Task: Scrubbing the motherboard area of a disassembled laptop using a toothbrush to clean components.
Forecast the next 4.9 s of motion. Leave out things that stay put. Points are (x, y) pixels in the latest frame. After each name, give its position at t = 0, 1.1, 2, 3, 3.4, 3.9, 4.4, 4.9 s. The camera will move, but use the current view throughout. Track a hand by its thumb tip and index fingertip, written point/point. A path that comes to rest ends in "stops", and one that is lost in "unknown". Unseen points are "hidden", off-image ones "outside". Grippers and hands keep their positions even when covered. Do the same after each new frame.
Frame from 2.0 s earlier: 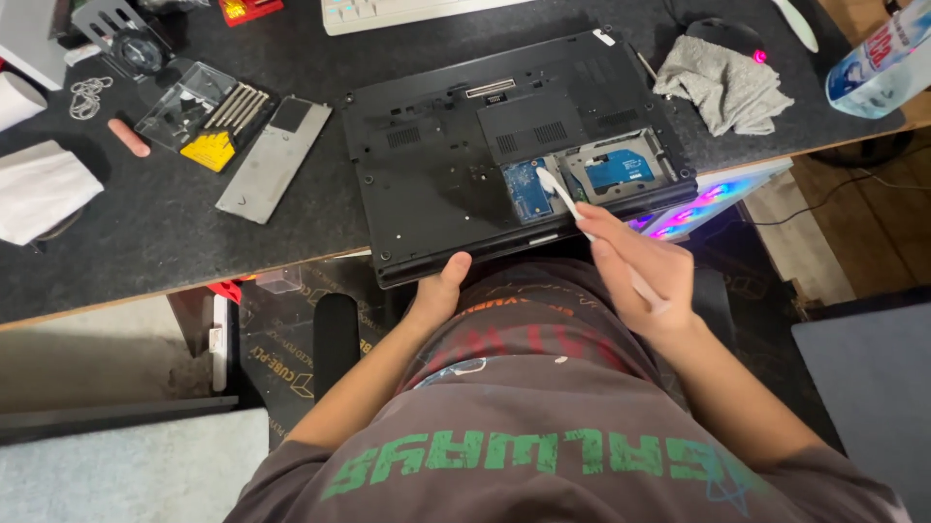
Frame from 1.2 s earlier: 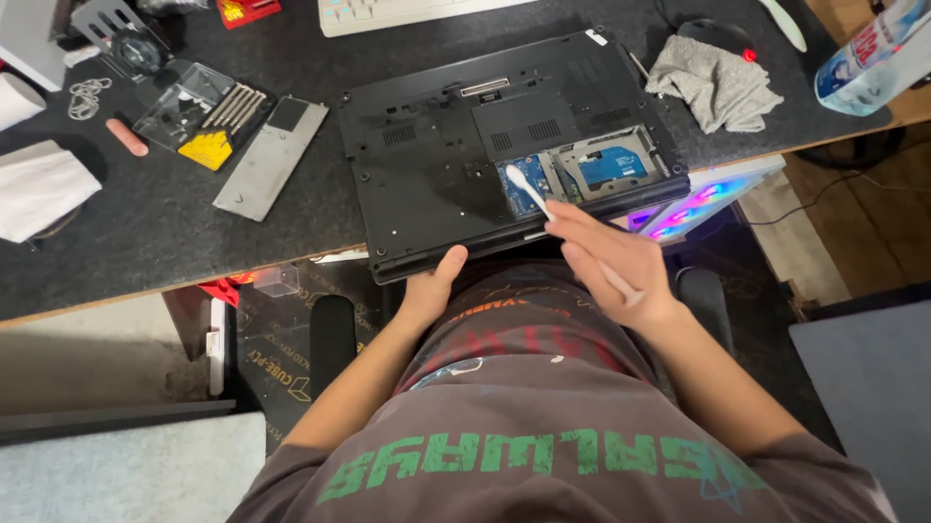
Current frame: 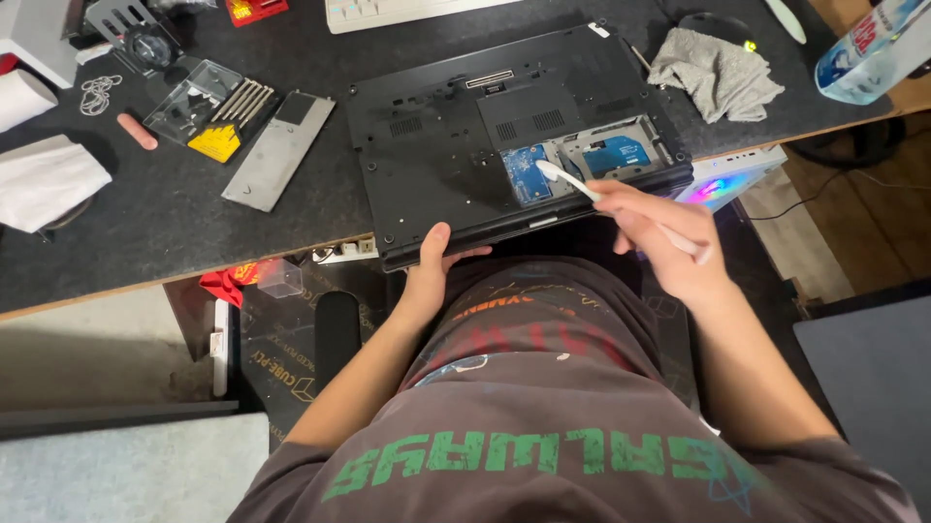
white toothbrush: (623, 211) (605, 200) (630, 217) (629, 215) (616, 209) (606, 217) (615, 212) (619, 227)
right hand: (614, 214)/(590, 211) (616, 217)/(591, 210) (614, 210)/(590, 200) (625, 221)/(599, 213) (614, 220)/(588, 211) (592, 227)/(573, 209) (612, 223)/(584, 213) (609, 233)/(585, 222)

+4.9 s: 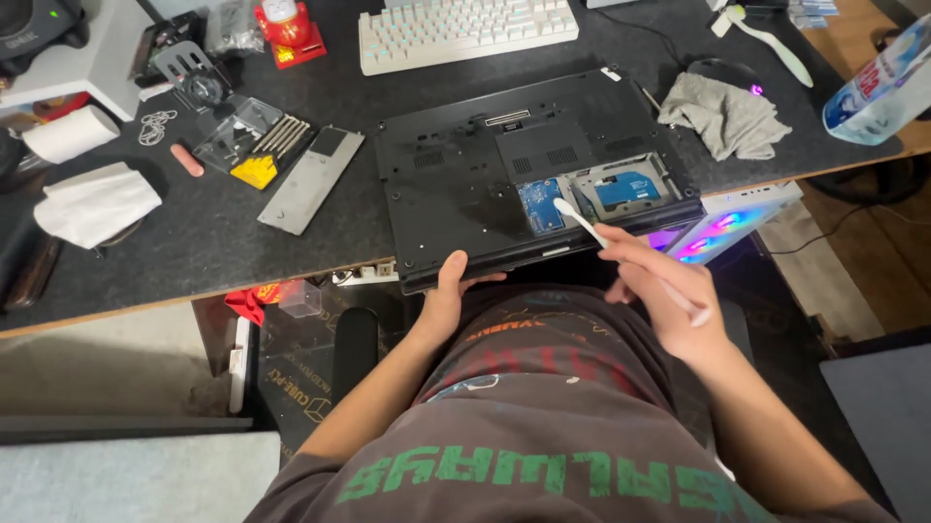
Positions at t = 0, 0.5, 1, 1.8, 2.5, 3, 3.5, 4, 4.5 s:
white toothbrush: (628, 257) (620, 235) (633, 262) (622, 241) (612, 235) (639, 253) (627, 237) (634, 255) (600, 246)
right hand: (619, 263)/(596, 252) (620, 247)/(594, 240) (625, 256)/(598, 245) (626, 256)/(597, 242) (609, 242)/(583, 236) (637, 257)/(613, 251) (630, 250)/(605, 244) (639, 251)/(613, 250) (598, 266)/(574, 261)

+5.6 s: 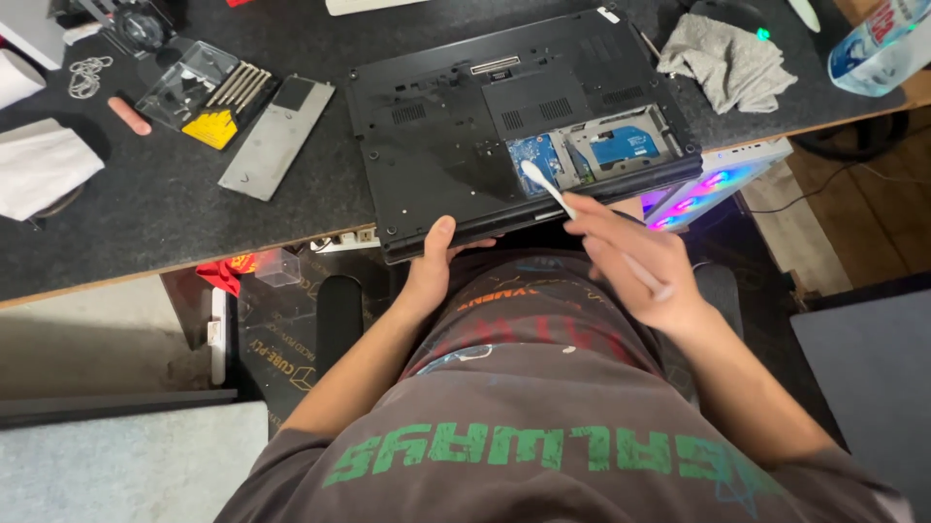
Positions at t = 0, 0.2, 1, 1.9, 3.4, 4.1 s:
white toothbrush: (595, 228) (621, 220) (610, 213) (636, 234) (618, 216) (615, 217)
right hand: (602, 238)/(576, 228) (627, 239)/(598, 228) (609, 230)/(584, 216) (612, 234)/(586, 224) (617, 246)/(592, 236) (616, 230)/(590, 225)

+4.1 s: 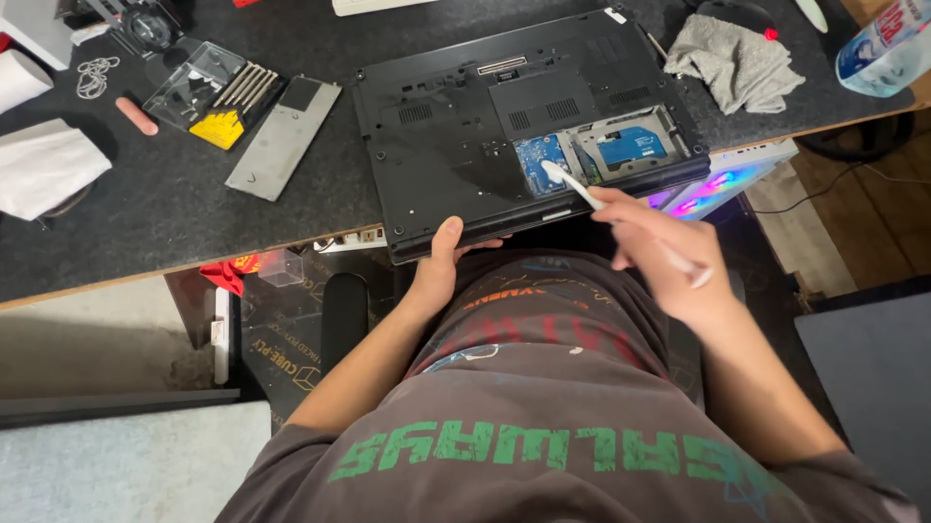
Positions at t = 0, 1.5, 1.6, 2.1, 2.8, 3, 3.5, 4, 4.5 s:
white toothbrush: (624, 219) (634, 226) (612, 208) (625, 230) (624, 207) (617, 229) (623, 207) (600, 224) (588, 223)
right hand: (625, 232)/(599, 227) (626, 233)/(600, 226) (614, 223)/(589, 214) (616, 238)/(593, 230) (620, 221)/(594, 214) (613, 234)/(585, 223) (620, 217)/(593, 207) (592, 234)/(568, 227) (602, 218)/(578, 210)

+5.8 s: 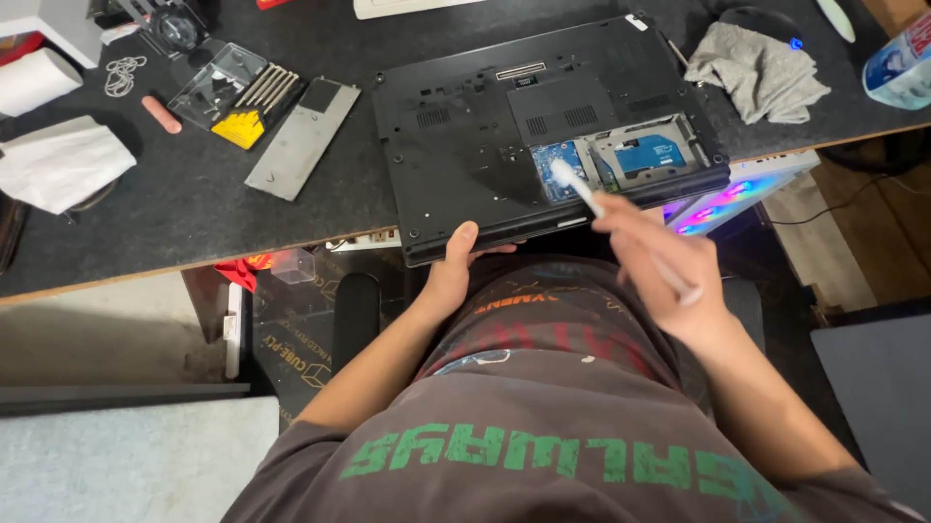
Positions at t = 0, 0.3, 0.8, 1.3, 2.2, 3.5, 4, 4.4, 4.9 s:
white toothbrush: (624, 228) (625, 221) (604, 241) (613, 230) (637, 218) (649, 234) (619, 220) (626, 225) (645, 222)
right hand: (611, 240)/(585, 232) (610, 240)/(588, 229) (594, 252)/(573, 238) (610, 239)/(588, 223) (628, 232)/(602, 223) (636, 243)/(613, 231) (616, 236)/(593, 223) (615, 233)/(593, 220) (634, 231)/(610, 223)

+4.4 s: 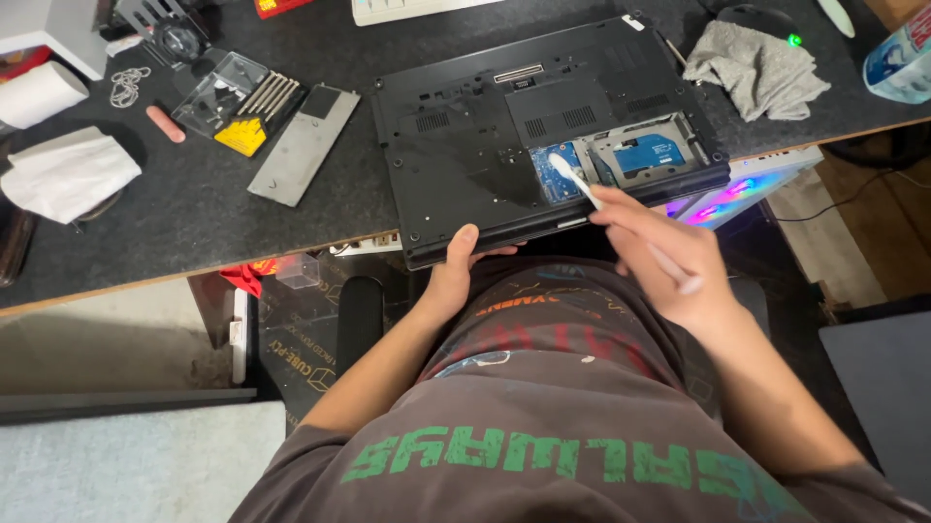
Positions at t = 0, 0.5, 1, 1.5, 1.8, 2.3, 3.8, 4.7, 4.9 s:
white toothbrush: (623, 219) (641, 216) (629, 229) (630, 204) (636, 218) (635, 223) (626, 241) (633, 241) (614, 221)
right hand: (612, 227)/(590, 214) (631, 225)/(606, 217) (619, 237)/(597, 225) (633, 219)/(607, 209) (630, 227)/(607, 220) (629, 232)/(607, 220) (618, 250)/(593, 238) (618, 250)/(595, 238) (617, 232)/(594, 222)

